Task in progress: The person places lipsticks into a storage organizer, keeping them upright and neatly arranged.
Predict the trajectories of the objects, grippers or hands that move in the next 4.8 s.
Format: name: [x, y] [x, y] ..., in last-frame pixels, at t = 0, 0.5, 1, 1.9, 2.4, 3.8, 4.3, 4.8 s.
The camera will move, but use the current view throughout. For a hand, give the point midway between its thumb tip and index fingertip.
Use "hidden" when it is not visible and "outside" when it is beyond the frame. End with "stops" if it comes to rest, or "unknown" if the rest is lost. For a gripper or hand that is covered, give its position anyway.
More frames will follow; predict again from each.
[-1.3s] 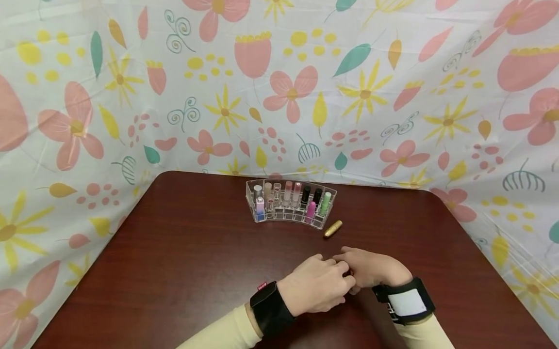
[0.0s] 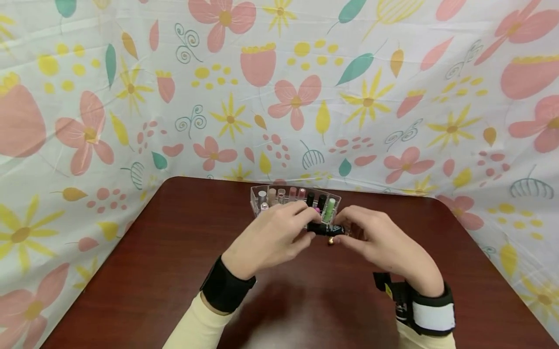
black lipstick with clear cap: [326, 230] [322, 212] [324, 215] [322, 222] [324, 227] [316, 229] [305, 210] [305, 207]
left hand: [323, 229] [315, 214] [322, 218] [324, 223] [329, 228] [333, 227] [320, 204] [318, 203]
right hand: [342, 236] [338, 221] [338, 220] [341, 229] [343, 230] [336, 203] [311, 207] [310, 203]

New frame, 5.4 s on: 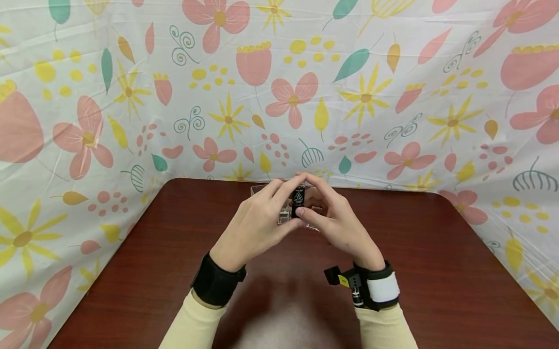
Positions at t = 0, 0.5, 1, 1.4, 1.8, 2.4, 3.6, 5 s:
black lipstick with clear cap: [299, 200] [295, 201] [293, 207] [284, 208] [283, 211] [284, 213] hidden [285, 213]
left hand: [312, 201] [303, 198] [288, 217] [288, 218] [288, 218] [288, 220] [301, 225] [341, 251]
right hand: [306, 193] [299, 187] [298, 196] [291, 201] [289, 202] [291, 206] [349, 230] [346, 242]

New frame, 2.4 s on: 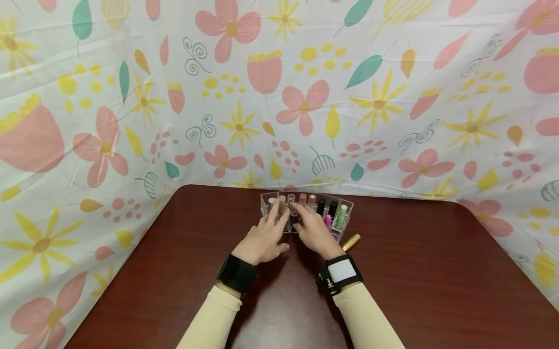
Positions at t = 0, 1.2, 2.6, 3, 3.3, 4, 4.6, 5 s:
gold bullet-shaped lipstick: [350, 242] [350, 242] [351, 249] [351, 251] [346, 244] [329, 219] [332, 211] [329, 214]
left hand: [298, 227] [311, 234] [353, 262] [353, 261] [349, 260] [337, 220] [334, 211] [331, 213]
right hand: [301, 213] [361, 239] [358, 252] [357, 255] [354, 259] [345, 220] [358, 212] [356, 217]

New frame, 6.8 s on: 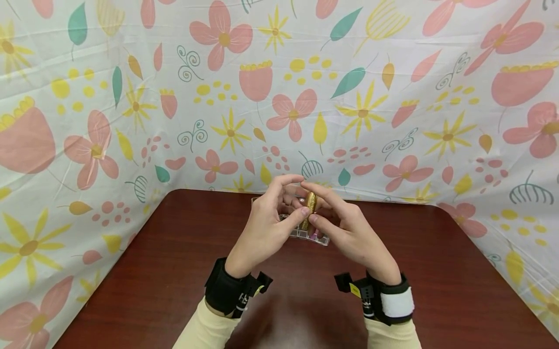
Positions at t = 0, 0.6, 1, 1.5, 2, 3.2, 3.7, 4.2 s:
gold bullet-shaped lipstick: [309, 208] [307, 203] [301, 211] [296, 218] [295, 220] stops
left hand: [315, 195] [314, 197] [310, 197] [291, 210] unknown
right hand: [315, 203] [310, 201] [303, 210] [300, 214] [299, 214] [302, 214] [320, 201] [327, 199]

